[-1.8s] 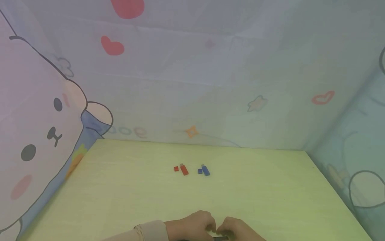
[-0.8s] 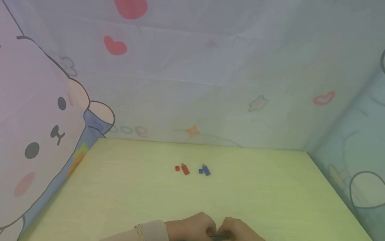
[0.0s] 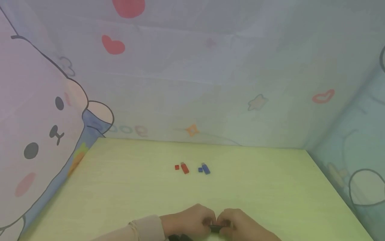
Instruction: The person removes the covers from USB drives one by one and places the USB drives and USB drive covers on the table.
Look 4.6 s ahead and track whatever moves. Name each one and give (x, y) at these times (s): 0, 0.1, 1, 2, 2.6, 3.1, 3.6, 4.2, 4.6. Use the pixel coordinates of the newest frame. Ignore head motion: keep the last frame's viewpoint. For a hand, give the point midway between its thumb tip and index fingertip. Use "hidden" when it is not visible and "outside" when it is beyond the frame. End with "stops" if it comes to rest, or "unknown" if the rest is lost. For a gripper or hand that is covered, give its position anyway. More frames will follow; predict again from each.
black USB drive: (218, 228) (218, 225) (213, 214) (211, 225) (212, 228) (212, 228) (213, 228) (214, 223) (215, 212)
black USB cap: (211, 228) (210, 224) (203, 214) (200, 225) (200, 227) (200, 228) (199, 228) (198, 221) (195, 211)
left hand: (208, 222) (208, 218) (203, 209) (203, 222) (202, 223) (202, 224) (202, 223) (201, 217) (197, 208)
right hand: (215, 223) (214, 219) (202, 211) (200, 221) (199, 224) (199, 224) (200, 223) (202, 218) (206, 208)

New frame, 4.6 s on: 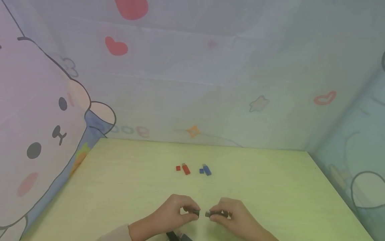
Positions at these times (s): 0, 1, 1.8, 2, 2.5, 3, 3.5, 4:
black USB drive: (216, 214) (231, 173) (235, 152) (236, 149) (234, 146) (232, 151) (229, 158) (229, 164)
black USB cap: (196, 212) (208, 167) (217, 150) (220, 149) (222, 149) (221, 154) (219, 162) (222, 169)
left hand: (198, 209) (210, 166) (218, 149) (220, 148) (222, 147) (221, 153) (218, 159) (218, 165)
right hand: (207, 209) (224, 171) (230, 151) (231, 148) (231, 145) (229, 149) (228, 156) (227, 162)

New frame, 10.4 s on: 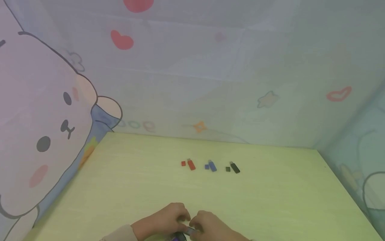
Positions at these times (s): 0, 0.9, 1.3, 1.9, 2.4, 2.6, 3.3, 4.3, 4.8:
gray USB drive: (189, 230) (192, 228) (194, 228) (198, 217) (198, 217) (199, 218) (200, 219) (202, 211) (203, 192)
clear USB cap: (183, 226) (186, 225) (188, 224) (191, 214) (191, 215) (191, 216) (192, 217) (188, 208) (189, 192)
left hand: (190, 220) (189, 222) (188, 221) (191, 211) (192, 213) (193, 214) (193, 214) (190, 206) (190, 190)
right hand: (189, 226) (192, 225) (191, 223) (193, 215) (192, 214) (192, 215) (194, 217) (197, 208) (200, 190)

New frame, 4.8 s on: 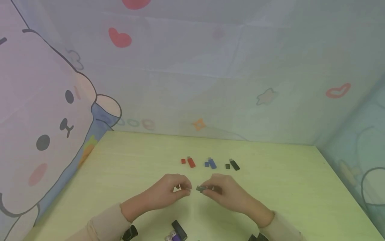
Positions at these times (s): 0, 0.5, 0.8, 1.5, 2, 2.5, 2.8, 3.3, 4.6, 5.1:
gray USB drive: (203, 189) (201, 174) (200, 171) (197, 171) (196, 175) (193, 177) stops
clear USB cap: (189, 189) (188, 176) (187, 172) (187, 171) (185, 176) (184, 177) stops
left hand: (190, 188) (189, 175) (188, 171) (187, 170) (185, 172) stops
right hand: (200, 187) (199, 173) (197, 169) (195, 168) (194, 170) (193, 174) stops

